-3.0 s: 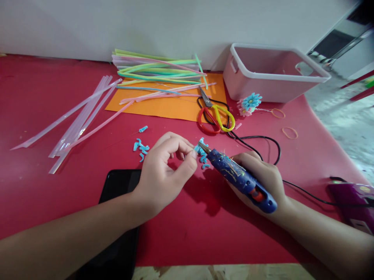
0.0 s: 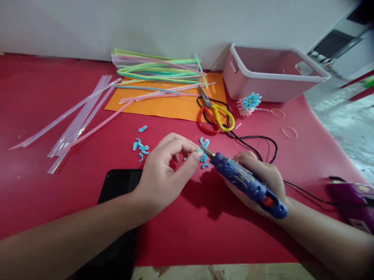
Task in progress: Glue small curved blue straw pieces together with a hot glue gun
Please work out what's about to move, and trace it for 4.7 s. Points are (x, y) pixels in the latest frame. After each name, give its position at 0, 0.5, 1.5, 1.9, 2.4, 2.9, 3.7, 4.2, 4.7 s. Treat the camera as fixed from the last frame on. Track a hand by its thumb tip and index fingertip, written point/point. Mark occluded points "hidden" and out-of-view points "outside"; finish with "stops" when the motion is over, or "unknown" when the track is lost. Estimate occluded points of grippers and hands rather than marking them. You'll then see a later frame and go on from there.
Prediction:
blue hot glue gun: (247, 182) (288, 163) (269, 155) (269, 154) (277, 155) (271, 150) (264, 144) (254, 160) (246, 169)
small curved blue straw piece: (202, 152) (230, 187) (225, 187) (229, 189) (230, 188) (207, 145) (193, 132) (196, 135) (196, 134)
left hand: (197, 155)/(199, 161) (219, 181)/(217, 195) (226, 194)/(219, 188) (225, 190)/(220, 191) (224, 187)/(219, 188) (209, 151)/(203, 156) (200, 140)/(193, 146) (201, 141)/(195, 147) (200, 139)/(196, 148)
right hand: (225, 174)/(234, 177) (238, 180)/(242, 170) (233, 181)/(239, 167) (236, 180)/(240, 166) (238, 181)/(245, 171) unknown

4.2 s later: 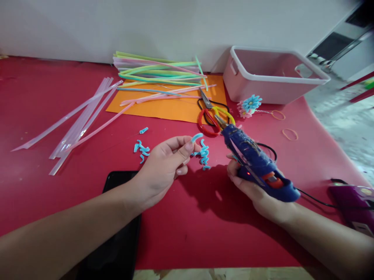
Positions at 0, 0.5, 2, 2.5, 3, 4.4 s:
blue hot glue gun: (255, 162) (247, 171) (244, 173) stops
right hand: (232, 175)/(234, 178) (232, 182)/(230, 174) (233, 186)/(229, 177) (232, 186)/(231, 176) stops

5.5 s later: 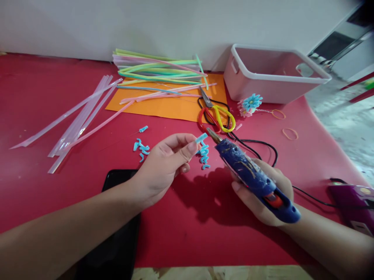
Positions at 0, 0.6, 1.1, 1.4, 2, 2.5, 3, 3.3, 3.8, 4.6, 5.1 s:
blue hot glue gun: (252, 177) (246, 176) (240, 174) (238, 173) (238, 173) (237, 174) (243, 178) (247, 184) (245, 187) (245, 186) (252, 192)
left hand: (203, 143)/(196, 146) (205, 143)/(197, 150) (200, 140)/(194, 149) (197, 138)/(192, 147) (198, 139)/(191, 151) (199, 141)/(191, 152) (205, 145)/(196, 150) (205, 147)/(197, 149) (206, 148)/(197, 150) (208, 147)/(198, 151) (204, 147)/(197, 149)
right hand: (235, 186)/(238, 182) (232, 186)/(231, 176) (230, 183)/(229, 171) (229, 182)/(229, 170) (229, 182)/(228, 169) (229, 181)/(228, 169) (230, 184)/(228, 175) (231, 185)/(228, 175) (231, 186)/(225, 175) (231, 188)/(227, 177) (234, 191)/(230, 182)

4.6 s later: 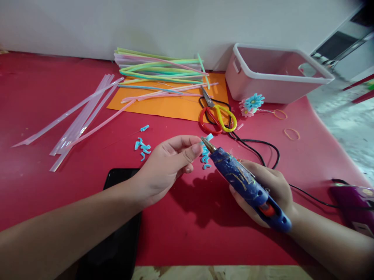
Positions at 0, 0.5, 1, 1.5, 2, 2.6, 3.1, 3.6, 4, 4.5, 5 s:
blue hot glue gun: (247, 186) (253, 191) (256, 179) (255, 180) (251, 181) (249, 182) (249, 184) (249, 184) (267, 188) (270, 179) (269, 179)
right hand: (232, 187)/(228, 176) (235, 190)/(231, 182) (237, 185)/(238, 180) (235, 187)/(239, 183) (233, 189)/(235, 179) (232, 187)/(233, 178) (232, 188)/(232, 181) (232, 188)/(230, 178) (236, 188)/(239, 184) (237, 187)/(235, 182) (239, 186)/(240, 188)

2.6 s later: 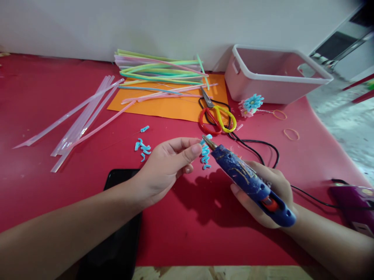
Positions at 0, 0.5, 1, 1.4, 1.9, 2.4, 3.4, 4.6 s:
blue hot glue gun: (249, 182) (248, 184) (248, 185) (267, 188) (269, 179) (269, 180) (260, 179) (268, 178)
right hand: (232, 187)/(232, 178) (231, 188)/(232, 181) (232, 189)/(229, 179) (236, 189)/(238, 184) (237, 188)/(234, 182) (239, 186)/(240, 189) (234, 186)/(233, 177) (235, 188)/(232, 184)

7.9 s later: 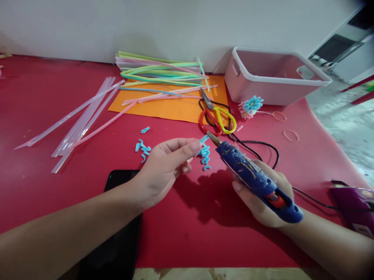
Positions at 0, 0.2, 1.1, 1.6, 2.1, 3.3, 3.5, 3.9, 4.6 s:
blue hot glue gun: (254, 178) (253, 178) (247, 185) (247, 185) (254, 181) (248, 177) (247, 178) (256, 178) (265, 171)
left hand: (206, 143)/(196, 155) (206, 143)/(195, 156) (205, 143)/(200, 154) (206, 143)/(200, 154) (204, 142)/(198, 154) (204, 142)/(198, 152) (205, 143)/(197, 153) (204, 141)/(196, 151) (206, 145)/(197, 146)
right hand: (234, 185)/(236, 177) (234, 184)/(235, 178) (233, 189)/(229, 179) (233, 188)/(229, 178) (233, 187)/(235, 179) (232, 185)/(235, 182) (232, 186)/(236, 182) (231, 184)/(236, 180) (242, 192)/(229, 182)

